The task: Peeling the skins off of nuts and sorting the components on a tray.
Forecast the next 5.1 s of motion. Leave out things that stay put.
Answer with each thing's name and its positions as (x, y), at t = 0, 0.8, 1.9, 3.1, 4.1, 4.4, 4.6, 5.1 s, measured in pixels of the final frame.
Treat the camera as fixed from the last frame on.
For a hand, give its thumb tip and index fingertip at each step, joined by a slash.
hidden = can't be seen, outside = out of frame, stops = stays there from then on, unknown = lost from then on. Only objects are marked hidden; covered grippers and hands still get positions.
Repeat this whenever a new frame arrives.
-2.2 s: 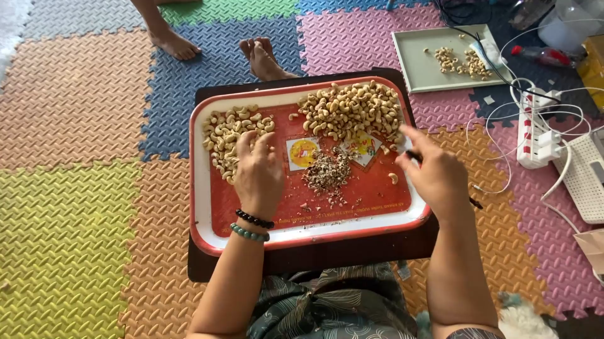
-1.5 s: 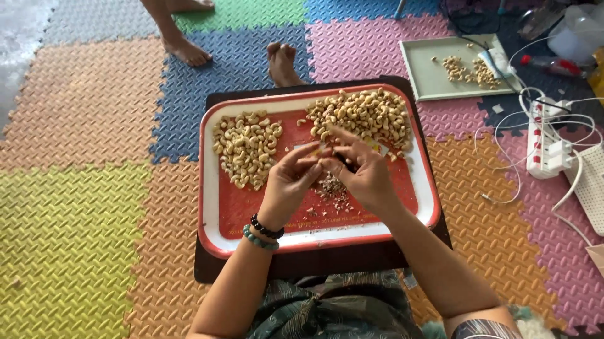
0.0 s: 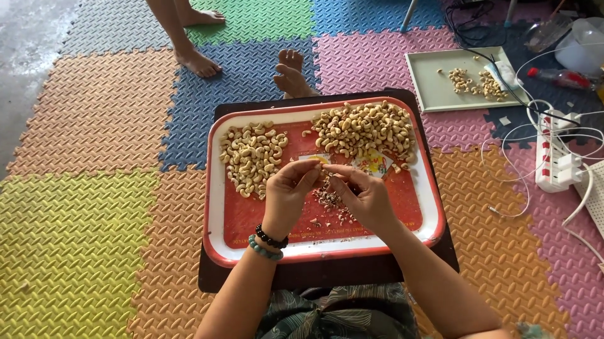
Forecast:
small black-handled peeling knife: (355, 188) (353, 188) (354, 186) (353, 189) (355, 190) (355, 192) (360, 187) (443, 187)
left hand: (315, 171)/(316, 161) (315, 171)/(318, 159) (313, 169)/(316, 157) (314, 169)/(319, 160) (312, 173)/(320, 176) (314, 173)/(321, 180) (314, 172)/(321, 178) (319, 177)/(320, 174)
right hand: (330, 179)/(326, 168) (330, 182)/(325, 174) (331, 179)/(328, 166) (329, 181)/(325, 170) (332, 181)/(326, 169) (333, 180)/(326, 170) (337, 172)/(331, 161) (408, 176)/(406, 153)

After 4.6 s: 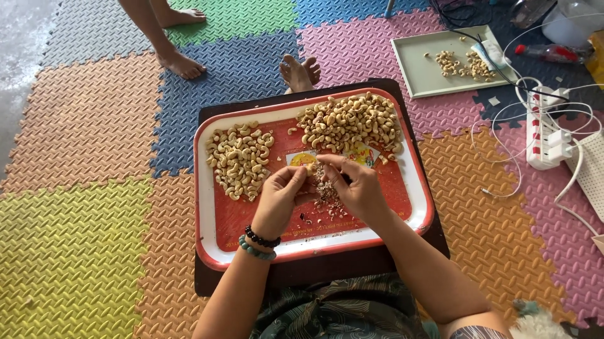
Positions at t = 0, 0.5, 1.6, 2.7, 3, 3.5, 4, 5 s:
small black-handled peeling knife: (346, 179) (431, 173) (354, 185) (351, 187) (362, 189) (351, 184) stops
cashew nut: (311, 169) hidden (276, 155) stops
cashew nut: hidden (396, 158) (315, 164) (318, 172) stops
left hand: (301, 167)/(308, 172) (307, 171)/(307, 169) (304, 171)/(307, 162) (315, 182)/(313, 164) (314, 180)/(315, 164) (308, 173)/(312, 159) (306, 170)/(313, 161) (307, 171)/(313, 165)
right hand: (323, 166)/(316, 155) (397, 165)/(393, 142) (329, 175)/(323, 161) (325, 184)/(323, 167) (325, 180)/(318, 170) (325, 175)/(320, 164) (323, 177)/(320, 166) (324, 177)/(318, 173)

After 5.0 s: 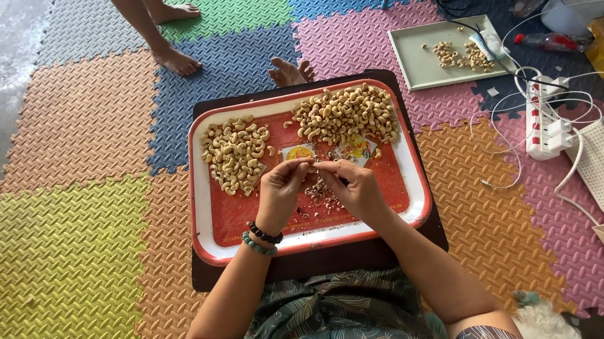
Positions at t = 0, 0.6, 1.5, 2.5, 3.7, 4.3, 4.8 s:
left hand: (303, 166)/(309, 161) (311, 170)/(310, 156) (313, 176)/(312, 163) stops

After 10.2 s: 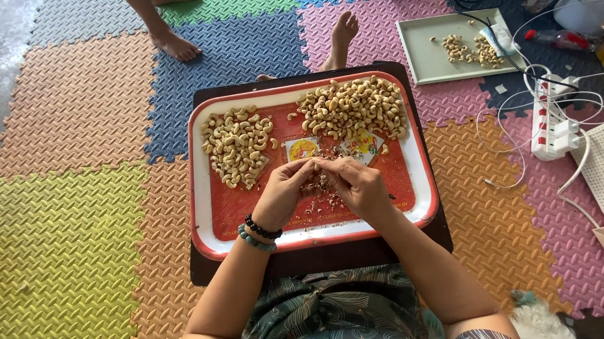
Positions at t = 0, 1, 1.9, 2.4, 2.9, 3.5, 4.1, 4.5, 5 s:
small black-handled peeling knife: (354, 183) (378, 158) (348, 177) (350, 177) (349, 181) (348, 180) (349, 178) (364, 178) (351, 177)
cashew nut: (384, 149) (346, 158) (314, 159) (319, 159) stops
left hand: (310, 162)/(319, 159) (324, 167)/(324, 151) (310, 160)/(315, 151) (314, 167)/(315, 152) (316, 168)/(319, 159) (320, 172)/(316, 159) (316, 168)/(317, 157) (319, 171)/(320, 162) (322, 171)/(318, 160)
right hand: (324, 171)/(317, 163) (351, 160)/(359, 123) (321, 171)/(316, 156) (327, 170)/(322, 152) (326, 173)/(322, 157) (326, 172)/(321, 156) (325, 170)/(320, 154) (329, 165)/(318, 156) (325, 170)/(320, 154)

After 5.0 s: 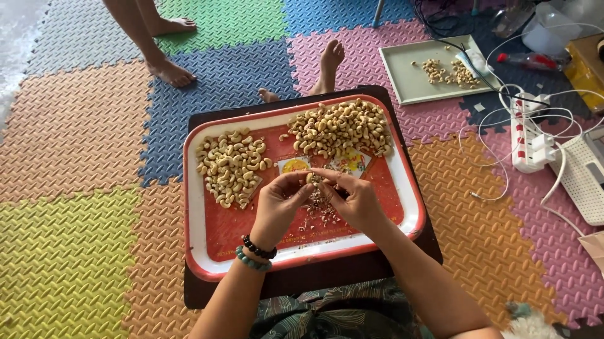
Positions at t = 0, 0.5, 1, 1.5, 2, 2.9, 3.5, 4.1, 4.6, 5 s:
small black-handled peeling knife: (342, 191) (344, 190) (417, 175) (405, 178) (342, 184) (339, 190) stops
cashew nut: hidden hidden hidden (375, 160) (312, 180) (303, 174) (308, 177) stops
left hand: (313, 186)/(309, 175) (314, 186)/(308, 176) (304, 183)/(302, 169) (312, 186)/(314, 177) (312, 183)/(314, 166) (302, 180)/(297, 164) (303, 185)/(307, 172) (310, 190)/(305, 167) (305, 184)/(303, 170) (305, 185)/(304, 171)
right hand: (316, 185)/(311, 169) (318, 182)/(314, 168) (388, 158)/(386, 127) (375, 163)/(376, 130) (314, 193)/(323, 149) (320, 184)/(313, 166) (318, 184)/(311, 171) (317, 188)/(314, 172) (315, 188)/(309, 178) (316, 191)/(310, 179)

